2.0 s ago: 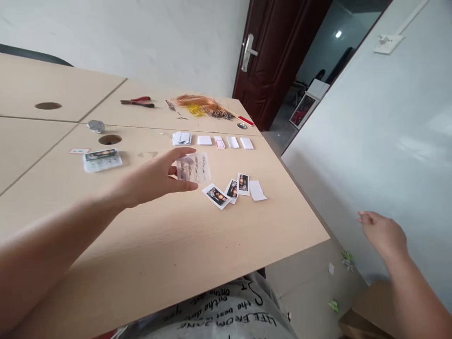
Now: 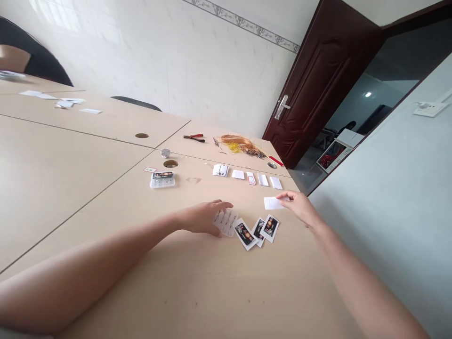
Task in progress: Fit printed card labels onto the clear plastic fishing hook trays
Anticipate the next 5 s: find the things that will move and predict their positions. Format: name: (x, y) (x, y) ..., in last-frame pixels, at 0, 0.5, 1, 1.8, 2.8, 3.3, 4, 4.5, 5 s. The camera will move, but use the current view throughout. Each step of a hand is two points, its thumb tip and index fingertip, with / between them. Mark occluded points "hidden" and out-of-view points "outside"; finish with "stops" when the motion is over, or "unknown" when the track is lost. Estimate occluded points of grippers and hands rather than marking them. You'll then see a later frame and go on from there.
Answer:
clear plastic fishing hook tray: (227, 221) (225, 220) (226, 220) (227, 218) (227, 217) (228, 219) (227, 218) (229, 219) (270, 201)
blank white backing card: (274, 202) (266, 176) (273, 182) (278, 183) stops
black printed card label: (270, 228) (270, 228) (270, 228) (271, 228) (282, 219) (286, 211) (268, 221) (266, 222) (301, 215)
black printed card label: (259, 232) (259, 232) (259, 232) (259, 232) (271, 218) (280, 212) stops
left hand: (221, 237)/(231, 208) (221, 234)/(230, 206) (221, 232)/(230, 206) (226, 230)/(231, 205) (226, 231)/(231, 205) (225, 232)/(231, 205) (225, 232)/(231, 205) (227, 232)/(238, 203) (279, 186)/(276, 204)
right hand: (274, 195)/(275, 193) (261, 172)/(264, 171) (258, 180)/(261, 178) (262, 226)/(259, 218) (275, 217)/(275, 212) (275, 209)/(275, 202) (261, 215)/(258, 213) (263, 212)/(259, 213) (300, 199)/(301, 177)

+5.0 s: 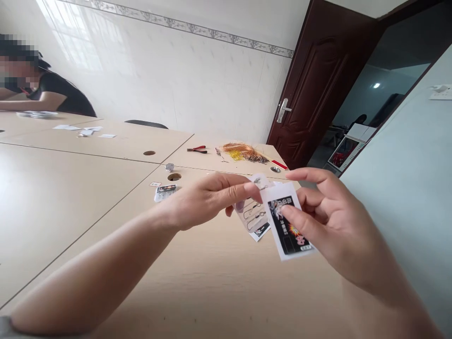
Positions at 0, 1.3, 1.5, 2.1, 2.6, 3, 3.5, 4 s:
clear plastic fishing hook tray: (253, 209) (257, 218) (259, 216) (263, 204) (259, 205) (261, 201) (261, 203) (264, 213)
black printed card label: (289, 221) (283, 230) (298, 222) (298, 237) (282, 231) (283, 228) (284, 230) (347, 184)
left hand: (259, 194)/(261, 211) (266, 227)/(260, 234) (268, 216)/(263, 228) (268, 203)/(258, 213) (270, 203)/(261, 214) (274, 209)/(256, 215) (274, 211)/(255, 217) (269, 213)/(259, 223)
right hand: (282, 205)/(283, 182) (281, 218)/(285, 204) (296, 209)/(299, 198) (295, 220)/(281, 200) (271, 206)/(259, 202) (263, 212)/(258, 215) (265, 214)/(264, 220) (340, 153)/(338, 158)

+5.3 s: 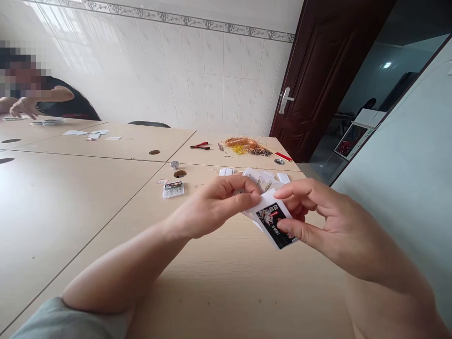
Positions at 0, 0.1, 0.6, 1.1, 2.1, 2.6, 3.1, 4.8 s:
clear plastic fishing hook tray: (259, 188) (259, 188) (260, 190) (261, 190) (263, 190) (260, 187) (251, 191) (265, 212)
black printed card label: (275, 221) (276, 224) (282, 221) (282, 220) (280, 220) (274, 216) (270, 205) (402, 263)
left hand: (262, 194)/(256, 209) (264, 197)/(257, 212) (268, 203)/(269, 218) (266, 200)/(270, 217) (266, 197)/(266, 219) (264, 192)/(264, 214) (259, 188)/(256, 208) (258, 222)/(274, 170)
right hand: (278, 218)/(270, 200) (280, 218)/(273, 201) (283, 212)/(275, 203) (285, 212)/(274, 203) (286, 211)/(276, 209) (282, 203)/(278, 210) (281, 198)/(276, 204) (407, 212)/(394, 197)

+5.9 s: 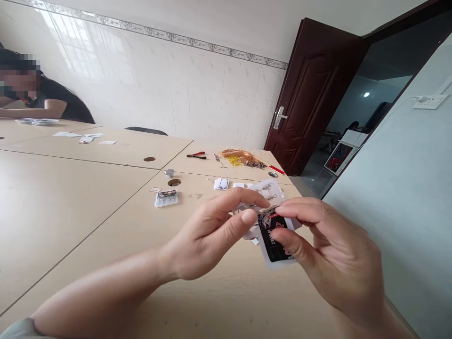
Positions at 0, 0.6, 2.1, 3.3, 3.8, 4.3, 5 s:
clear plastic fishing hook tray: (261, 202) (256, 199) (216, 235) stops
black printed card label: (278, 237) (258, 242) (267, 264) (268, 243) stops
clear plastic fishing hook tray: hidden hidden hidden outside outside (133, 196) (225, 208)
left hand: (258, 211)/(270, 213) (258, 209)/(255, 217) (210, 224)/(213, 216) (114, 210)/(94, 187) unknown
right hand: (269, 228)/(273, 214) (280, 223)/(275, 218) (260, 257)/(261, 258) (263, 246)/(265, 244) (259, 239)/(263, 242) stops

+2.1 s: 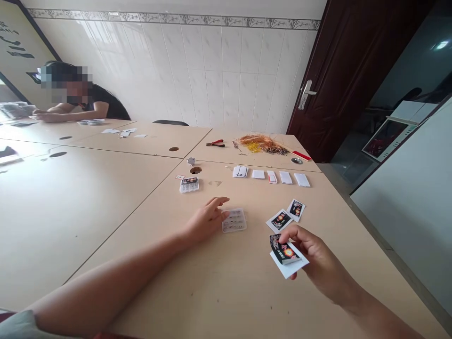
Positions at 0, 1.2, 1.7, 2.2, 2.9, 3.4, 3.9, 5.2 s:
clear plastic fishing hook tray: (234, 220) (234, 222) (234, 222) (234, 222) (234, 222) (234, 221) (251, 211) hidden
black printed card label: (287, 255) (288, 234) (287, 230) (286, 230) (287, 229) (304, 219) (334, 214) hidden
clear plastic fishing hook tray: hidden (40, 198) (40, 198) (158, 182) (242, 195) (243, 196) hidden hidden
left hand: (228, 210)/(231, 202) (143, 194)/(126, 173) unknown
right hand: (279, 248)/(280, 248) (283, 236)/(285, 234) (279, 228)/(283, 232) (280, 228)/(280, 231) (281, 228)/(283, 232) (299, 214)/(299, 217) (319, 211)/(324, 210) unknown

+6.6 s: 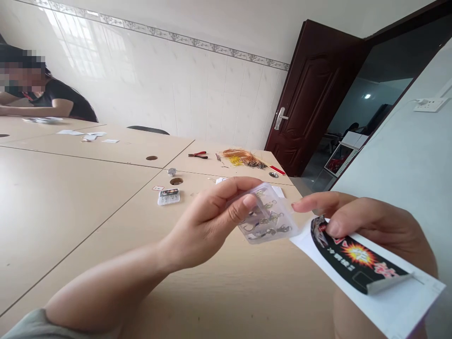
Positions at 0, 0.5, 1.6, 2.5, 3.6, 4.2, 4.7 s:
clear plastic fishing hook tray: (266, 215) (265, 227) (253, 213) (264, 210) (263, 216) (261, 207) (257, 203)
black printed card label: (362, 268) hidden (298, 317) (287, 272) (279, 263) (270, 256) (267, 249)
left hand: (259, 197)/(271, 192) (267, 197)/(274, 193) (260, 199)/(262, 186) (245, 172)/(277, 219) (268, 232)/(272, 233) (254, 219)/(257, 227) (249, 215)/(251, 218)

